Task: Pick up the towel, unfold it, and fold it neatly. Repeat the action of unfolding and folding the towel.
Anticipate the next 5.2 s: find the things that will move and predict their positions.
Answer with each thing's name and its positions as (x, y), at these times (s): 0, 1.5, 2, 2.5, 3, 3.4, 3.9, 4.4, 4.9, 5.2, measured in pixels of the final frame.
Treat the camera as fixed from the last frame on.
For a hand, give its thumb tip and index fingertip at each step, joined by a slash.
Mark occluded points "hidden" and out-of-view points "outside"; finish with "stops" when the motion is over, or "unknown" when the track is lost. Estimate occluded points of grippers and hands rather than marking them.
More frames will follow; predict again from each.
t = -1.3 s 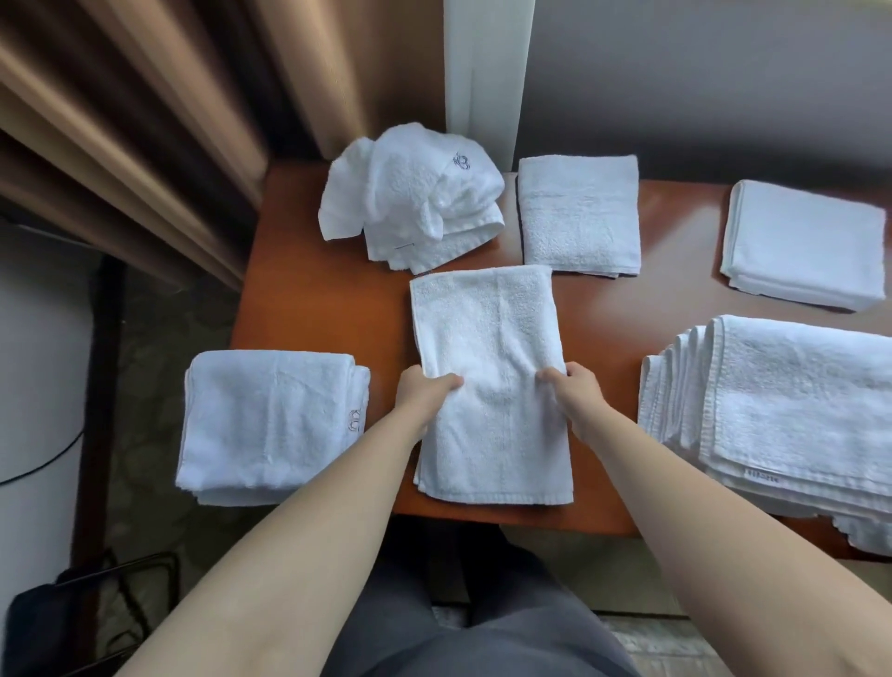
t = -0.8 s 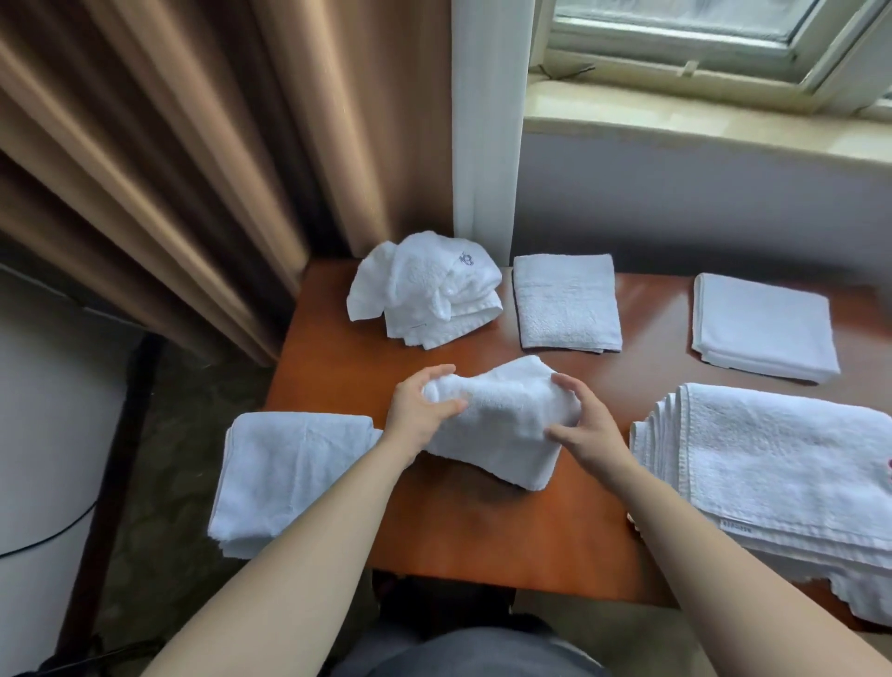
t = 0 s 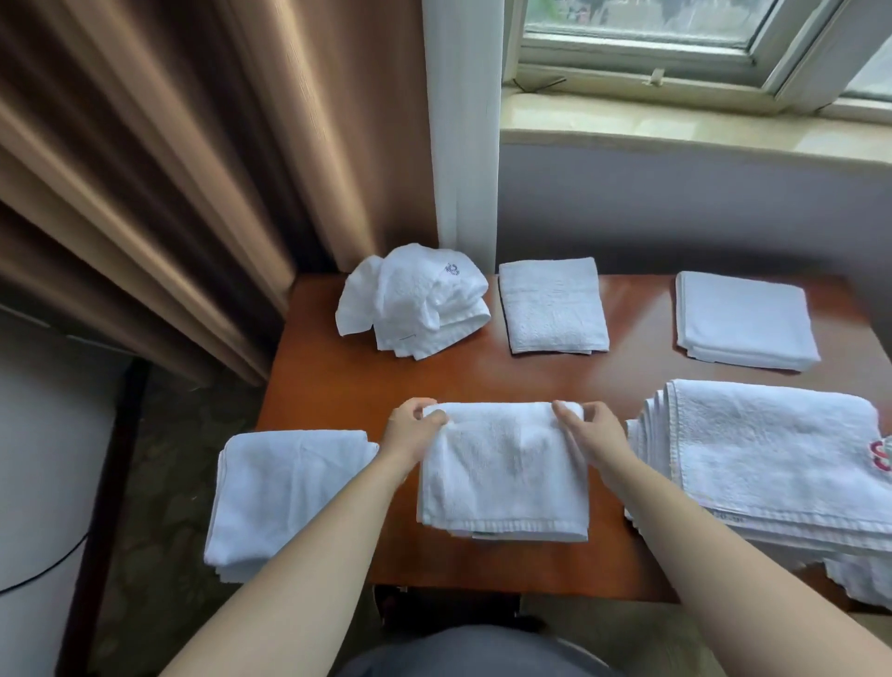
white hand towel: (503, 469) (510, 450) (415, 413) (298, 472) (309, 489) (325, 504) stops
left hand: (446, 414)/(443, 410) (482, 435)/(478, 424) (348, 408)/(343, 390) (218, 473)/(215, 445) (248, 490)/(229, 429) (256, 543)/(270, 448) (285, 396)/(280, 368) (334, 337)/(318, 332) (382, 289)/(380, 300) (356, 266)/(352, 277)
right hand: (552, 400)/(567, 412) (538, 437)/(566, 439) (453, 408)/(452, 413) (313, 467)/(327, 465) (307, 508)/(327, 431) (311, 538)/(327, 445) (374, 393)/(390, 394) (412, 313)/(425, 321) (423, 272)/(435, 282) (431, 255)/(438, 272)

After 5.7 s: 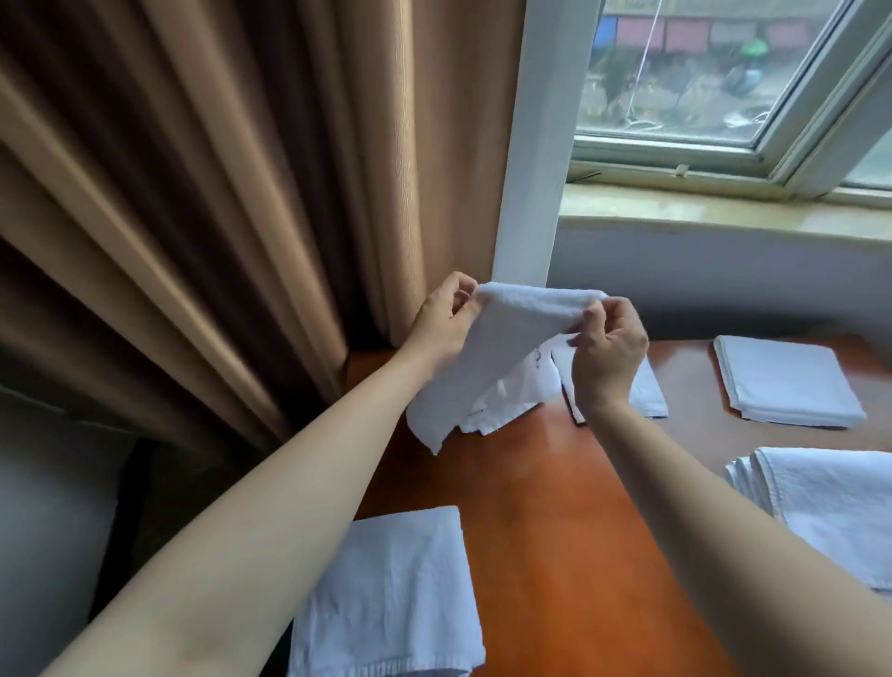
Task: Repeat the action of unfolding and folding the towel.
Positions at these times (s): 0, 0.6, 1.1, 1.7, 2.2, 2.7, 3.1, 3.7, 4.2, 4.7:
white hand towel: (499, 342) (534, 391) (588, 426) (588, 454) (592, 458) (598, 501) (593, 481) (592, 374) (615, 309) (611, 314)
left hand: (485, 290)/(479, 300) (528, 367)/(520, 364) (574, 404)/(574, 415) (507, 386)/(486, 371) (550, 388)/(547, 395) (600, 485)/(570, 498) (547, 445)/(552, 454) (457, 272)/(474, 283) (479, 216)/(482, 222) (477, 214)/(463, 231)
right hand: (597, 305)/(585, 321) (611, 301)/(594, 319) (684, 373)/(671, 380) (740, 468)/(740, 470) (715, 456)/(711, 461) (698, 448)/(691, 454) (697, 446)/(694, 464) (758, 315)/(746, 329) (806, 206)/(805, 217) (799, 205)/(805, 213)

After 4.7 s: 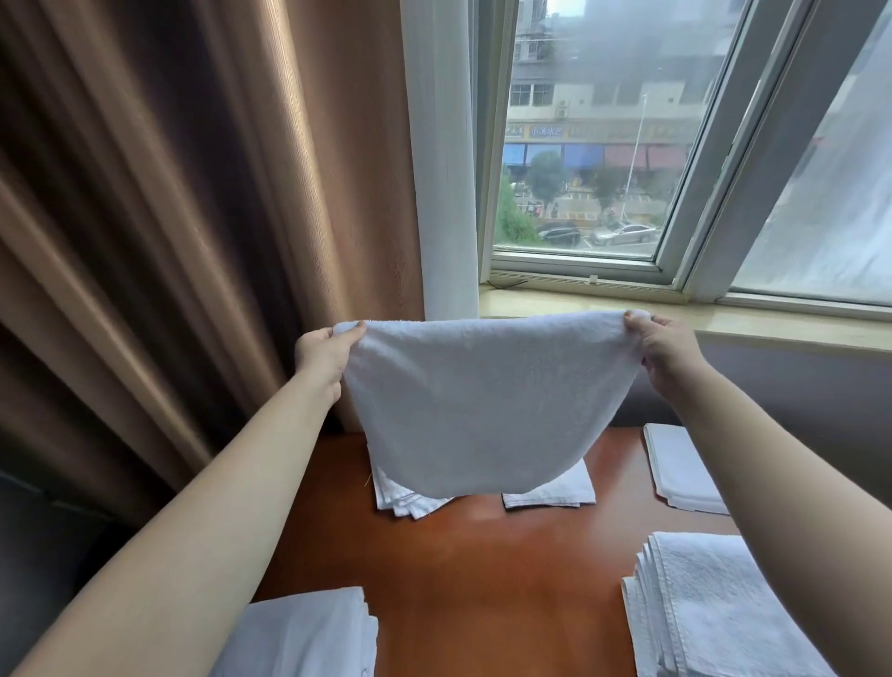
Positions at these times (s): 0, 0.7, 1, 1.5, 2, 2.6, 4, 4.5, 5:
white hand towel: (488, 402) (491, 440) (503, 488) (522, 673) (511, 642) (508, 637) (544, 653) (544, 618) (494, 613)
left hand: (366, 323)/(358, 335) (370, 390)/(369, 383) (382, 478)/(374, 480) (386, 541)/(370, 549) (396, 531)/(398, 531) (447, 653)/(438, 601) (600, 516)/(608, 525) (580, 482)/(592, 485) (455, 502)/(460, 489)
right hand: (622, 315)/(625, 322) (620, 385)/(614, 377) (636, 462)/(637, 470) (637, 542)/(654, 549) (626, 529)/(624, 533) outside/(575, 627) outside outside outside

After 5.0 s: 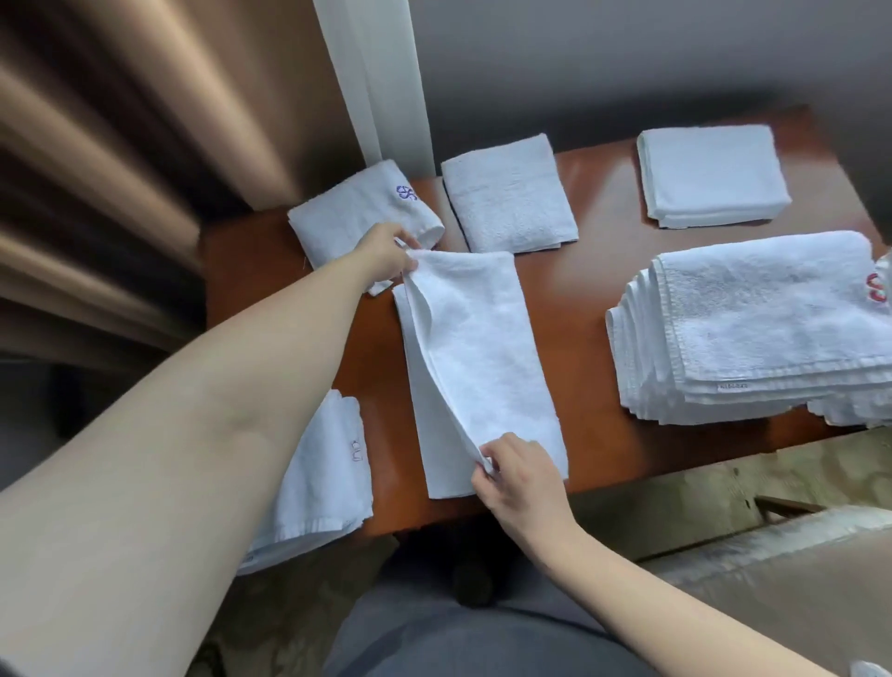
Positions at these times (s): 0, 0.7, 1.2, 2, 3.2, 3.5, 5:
white hand towel: (477, 370) (475, 379) (476, 380) (479, 304) (490, 384) (485, 377) (386, 366)
left hand: (414, 268)/(417, 251) (439, 357)/(395, 368) (440, 373)/(420, 384) (430, 319)/(399, 273) (441, 399)/(432, 406) (418, 373)/(420, 382) (303, 376)/(298, 345)
right hand: (489, 472)/(493, 470) (518, 348)/(532, 344) (513, 351)/(517, 361) (548, 299)/(533, 252) (536, 379)/(560, 386) (534, 366)/(552, 377) (443, 309)/(443, 321)

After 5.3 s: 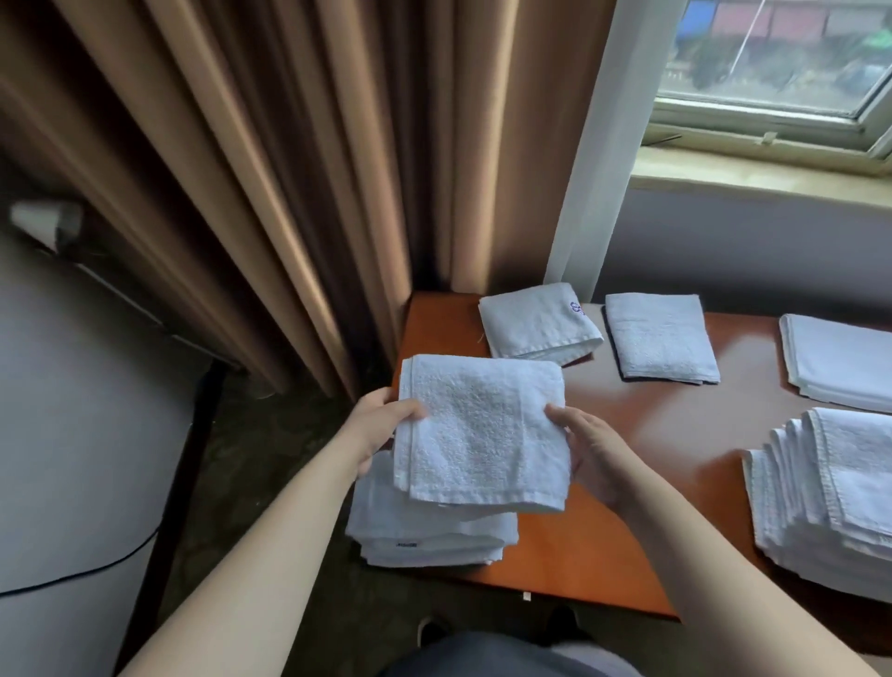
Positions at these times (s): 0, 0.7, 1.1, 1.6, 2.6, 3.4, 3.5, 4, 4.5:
white hand towel: (425, 519) (425, 519) (425, 519) (426, 545) (446, 486) (535, 377) (543, 370) (556, 333) (549, 352)
white hand towel: (482, 431) (438, 469) (439, 472) (441, 468) (457, 413) (549, 308) (556, 303) (556, 278) (549, 299)
left hand: (424, 407)/(421, 398) (390, 455)/(365, 452) (388, 456)/(377, 463) (387, 458)/(383, 460) (398, 403)/(399, 413) (492, 307)/(485, 321) (503, 303)/(496, 319) (518, 282)/(510, 297) (516, 300)/(506, 316)
right hand: (544, 409)/(530, 414) (479, 448)/(497, 473) (486, 463)/(490, 476) (488, 457)/(485, 474) (510, 399)/(491, 417) (602, 290)/(582, 310) (607, 283)/(587, 307) (595, 254)/(581, 282) (585, 281)/(569, 305)

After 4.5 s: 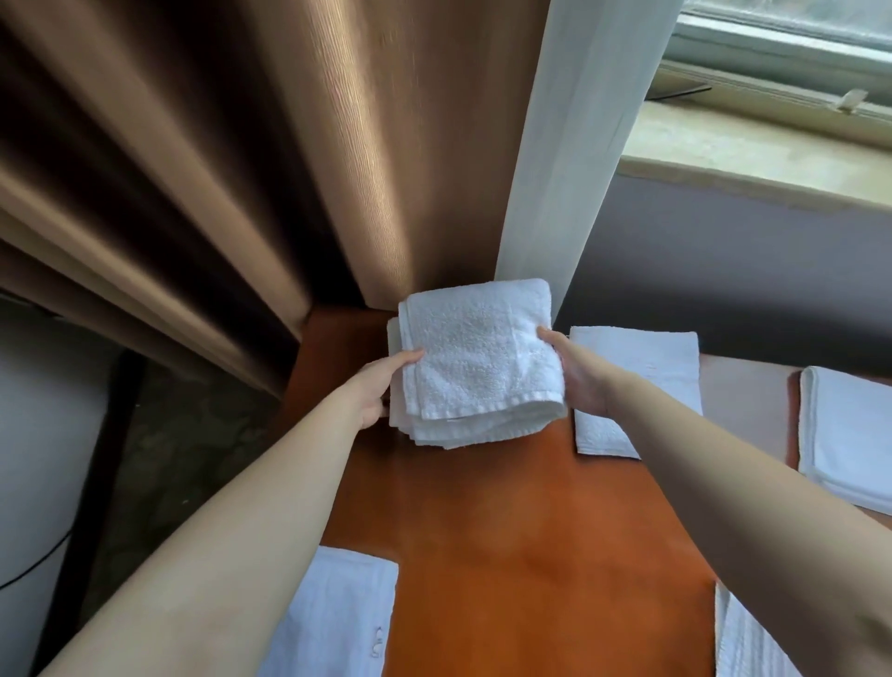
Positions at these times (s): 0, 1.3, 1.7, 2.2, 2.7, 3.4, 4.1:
white hand towel: (477, 422) (431, 450) (431, 450) (431, 450) hidden hidden hidden
white hand towel: (481, 349) (447, 379) (447, 379) (447, 379) (447, 379) hidden hidden
stack of folded white towels: (334, 614) (320, 608) (330, 603) (333, 608) (359, 525) (450, 349) (450, 370)
left hand: (430, 352)/(425, 363) (234, 593)/(236, 556) (222, 630)/(223, 623) (231, 636)/(247, 614) (234, 545)/(262, 516) (351, 346)/(368, 352) (377, 371)/(380, 367)
right hand: (532, 330)/(512, 351) (340, 647)/(404, 595) (335, 643)/(377, 624) (347, 640)/(373, 625) (393, 545)/(404, 521) (515, 323)/(508, 343) (508, 358)/(513, 375)

